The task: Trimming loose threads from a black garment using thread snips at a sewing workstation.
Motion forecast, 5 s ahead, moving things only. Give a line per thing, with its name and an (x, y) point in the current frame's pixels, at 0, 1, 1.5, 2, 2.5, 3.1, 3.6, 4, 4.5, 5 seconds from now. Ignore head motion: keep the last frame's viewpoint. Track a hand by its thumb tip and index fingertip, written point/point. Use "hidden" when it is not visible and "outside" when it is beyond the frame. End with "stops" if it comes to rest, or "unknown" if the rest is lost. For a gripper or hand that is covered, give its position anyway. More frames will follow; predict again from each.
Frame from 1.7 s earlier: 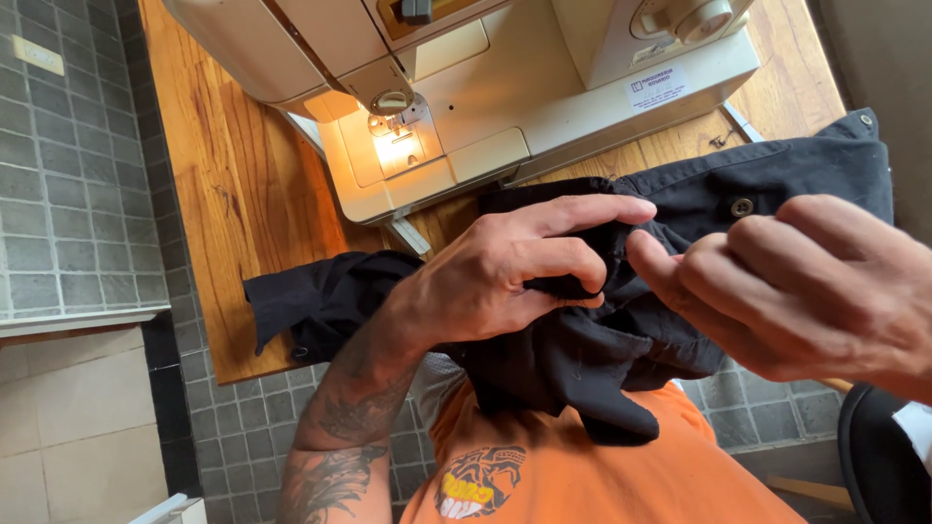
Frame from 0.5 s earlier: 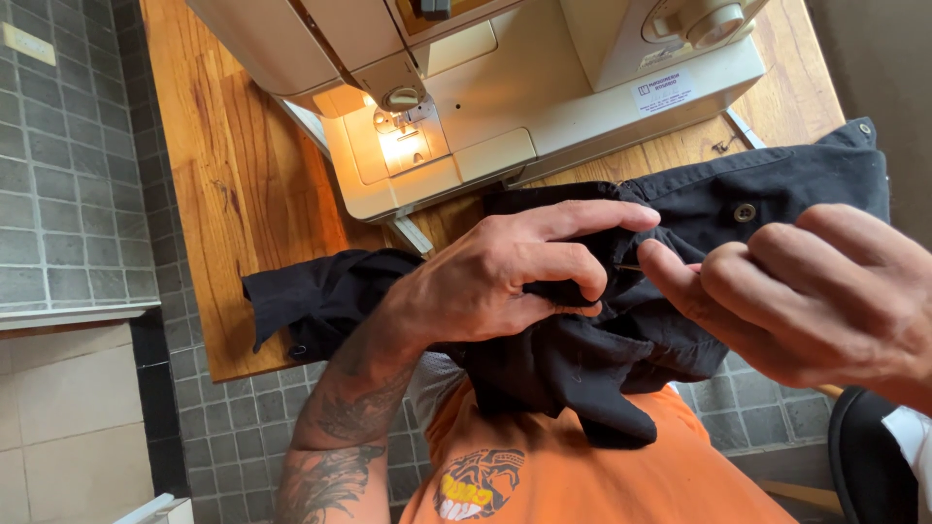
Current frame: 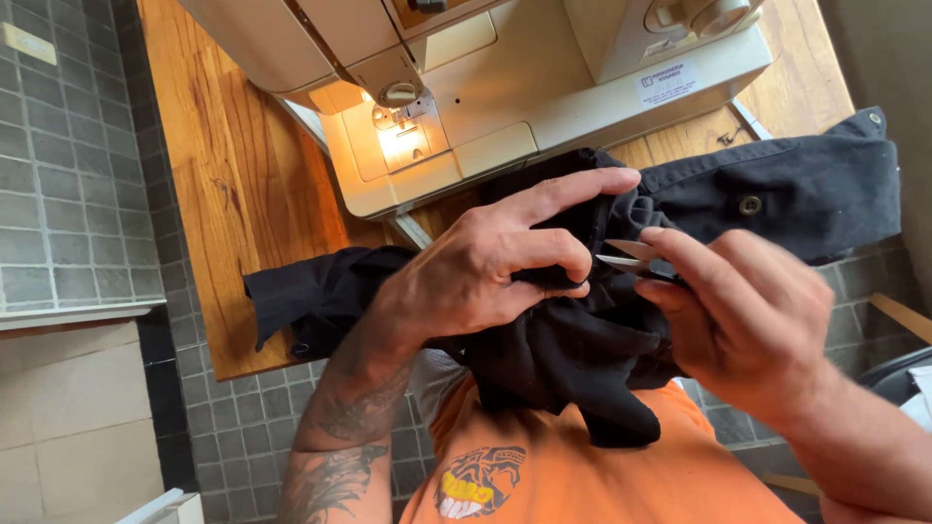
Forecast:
black garment: (604, 323) (614, 327) (595, 322) (619, 318) (610, 322) (625, 302) (632, 306) stops
blue-handled thread snips: (648, 262) (662, 239) (668, 229) (696, 198) (639, 203) (677, 249) (652, 255) (690, 260) (717, 256) (690, 259)
left hand: (588, 282)/(570, 288) (584, 296)/(570, 304) (588, 284)/(568, 292) (618, 274)/(602, 254) (612, 290)/(600, 282) (605, 281)/(587, 279) (601, 267)/(604, 272) (605, 264)/(606, 274) (610, 279)/(632, 204) (611, 282)/(633, 198)
right hand: (650, 277)/(651, 236) (678, 240)/(634, 217) (621, 256)/(645, 231) (671, 211)/(658, 236) (620, 214)/(610, 215) (676, 262)/(671, 226) (669, 251)/(663, 239) (667, 251)/(659, 240) (684, 241)/(666, 237) (676, 245)/(646, 237)

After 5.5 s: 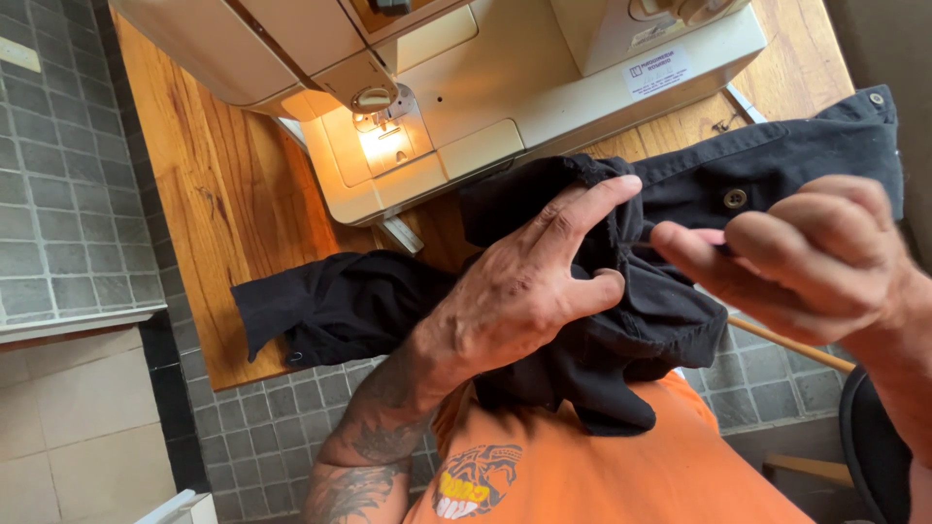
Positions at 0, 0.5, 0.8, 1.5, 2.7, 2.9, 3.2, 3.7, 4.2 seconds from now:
black garment: (629, 313) (633, 310) (612, 319) (594, 330) (654, 322) (662, 321) (655, 336) (659, 321) (653, 337)
blue-handled thread snips: (719, 249) (642, 243) (696, 267) (663, 292) (764, 294) (772, 296) (752, 269) (759, 218) (707, 311)
left hand: (609, 286)/(631, 183) (605, 277)/(623, 170) (615, 256)/(584, 149) (572, 266)/(590, 229) (623, 341)/(599, 325) (602, 339)/(583, 341) (618, 346)/(658, 308) (615, 328)/(647, 262) (628, 340)/(658, 260)
right hand: (682, 229)/(662, 235) (678, 221)/(673, 215) (623, 247)/(633, 244) (614, 267)/(617, 271) (708, 239)/(691, 241) (712, 248)/(681, 240) (689, 234)/(659, 221) (697, 250)/(720, 175) (714, 324)/(724, 273)

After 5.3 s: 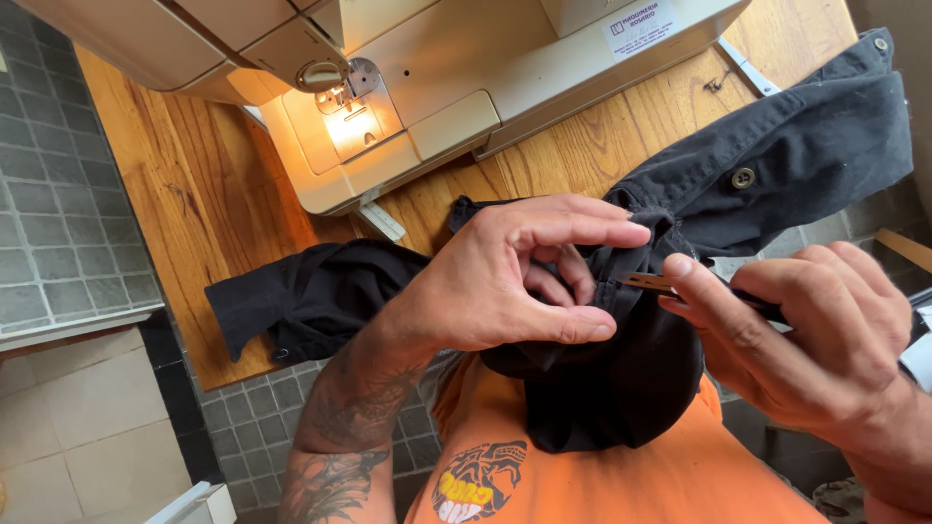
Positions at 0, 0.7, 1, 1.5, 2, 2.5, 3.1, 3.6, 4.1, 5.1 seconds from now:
blue-handled thread snips: (673, 287) (660, 291) (727, 307) (726, 308) (716, 307) (732, 313) (729, 314) stops
left hand: (611, 329)/(640, 244) (608, 333)/(648, 239) (606, 333)/(650, 245) (598, 343)/(652, 249) (595, 348)/(652, 245) (591, 354)/(654, 235) (590, 359)/(659, 234) (590, 360)/(658, 233) (588, 364)/(657, 230) (578, 366)/(665, 209)
right hand: (678, 301)/(674, 268) (685, 308)/(677, 275) (702, 308)/(675, 276) (680, 292)/(698, 288) (672, 295)/(668, 280) (732, 332)/(677, 278) (689, 297)/(680, 284) (688, 302)/(676, 283) (695, 320)/(671, 279) (694, 315)/(665, 282)

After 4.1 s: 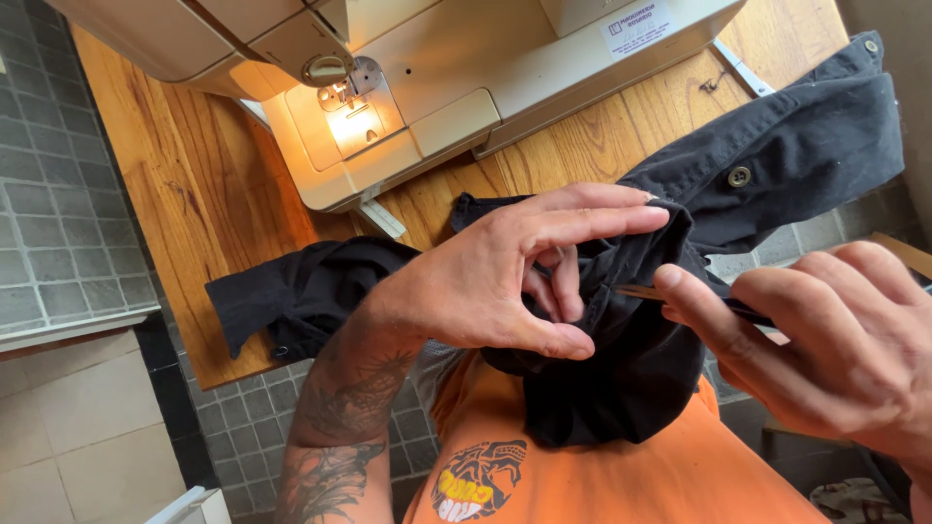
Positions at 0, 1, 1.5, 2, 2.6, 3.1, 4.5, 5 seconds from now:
black garment: (629, 320) (630, 320) (641, 297) (639, 298) (654, 306) (651, 309) (646, 313) (644, 315)
blue-handled thread snips: (728, 306) (722, 305) (725, 226) (727, 191) (689, 277) (671, 292) (669, 297) (653, 291)
left hand: (590, 354)/(657, 221) (580, 356)/(666, 200) (609, 329)/(583, 267) (614, 328)/(581, 319) (616, 329)/(565, 298) (619, 332)/(561, 304) (613, 341)/(560, 312) (618, 364)/(578, 338)
right hand: (695, 311)/(671, 271) (694, 306)/(665, 274) (670, 208)/(681, 245) (680, 184)/(658, 200) (700, 298)/(714, 247) (690, 310)/(694, 264) (684, 325)/(694, 281) (670, 318)/(684, 279)

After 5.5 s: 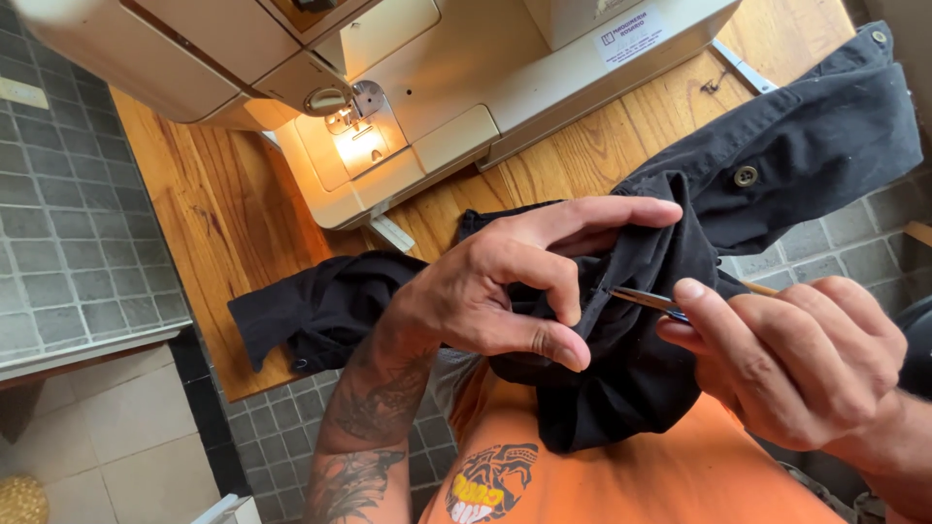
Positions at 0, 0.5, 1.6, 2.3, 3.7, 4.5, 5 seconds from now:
black garment: (635, 323) (635, 322) (630, 327) (628, 332) (612, 294) (642, 292) (611, 232)
blue-handled thread snips: (661, 304) (654, 301) (647, 303) (652, 310) (661, 475) (895, 369) (782, 165)
left hand: (585, 357)/(555, 341) (584, 371)/(556, 348) (585, 371)/(562, 351) (575, 381)/(555, 358) (558, 377)/(582, 368) (512, 312)/(544, 238) (531, 243)/(529, 248)
right hand: (676, 326)/(689, 288) (672, 327)/(684, 288) (669, 324)/(676, 290) (671, 334)/(678, 297) (687, 428)/(703, 425) (792, 251)/(802, 237) (753, 109)/(755, 80)

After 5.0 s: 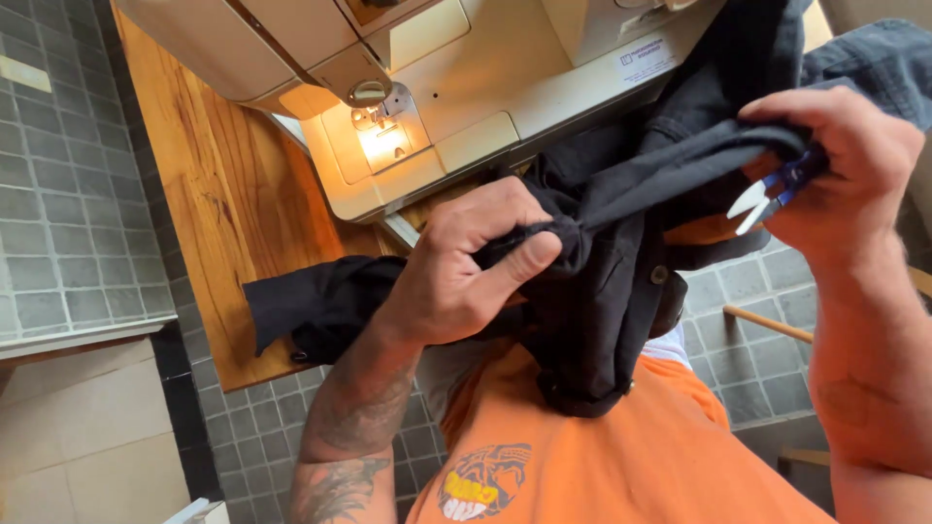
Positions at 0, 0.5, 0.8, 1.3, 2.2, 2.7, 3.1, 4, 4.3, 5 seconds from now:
black garment: (619, 240) (650, 211) (640, 202) (658, 188) (665, 224) (658, 224) (659, 228) stops
blue-handled thread snips: (776, 189) (760, 235) (682, 166) (690, 295) (632, 269) (637, 275) (631, 271) (641, 281) (626, 272) (630, 276)
left hand: (553, 239)/(546, 247) (579, 270)/(572, 274) (589, 284)/(570, 292) (585, 285)/(571, 306) (589, 271)/(567, 291) (573, 271)/(554, 290) (584, 278)/(551, 293) (582, 280)/(557, 298) (584, 283)/(563, 301) (573, 278)/(551, 301)
right hand: (752, 137)/(754, 110) (765, 237)/(748, 161) (673, 178)/(673, 135) (693, 313)/(716, 267) (651, 287)/(657, 260) (660, 296)/(664, 265) (649, 291)/(657, 260) (660, 301)/(666, 267) (647, 289)/(654, 264) (651, 294)/(655, 266)

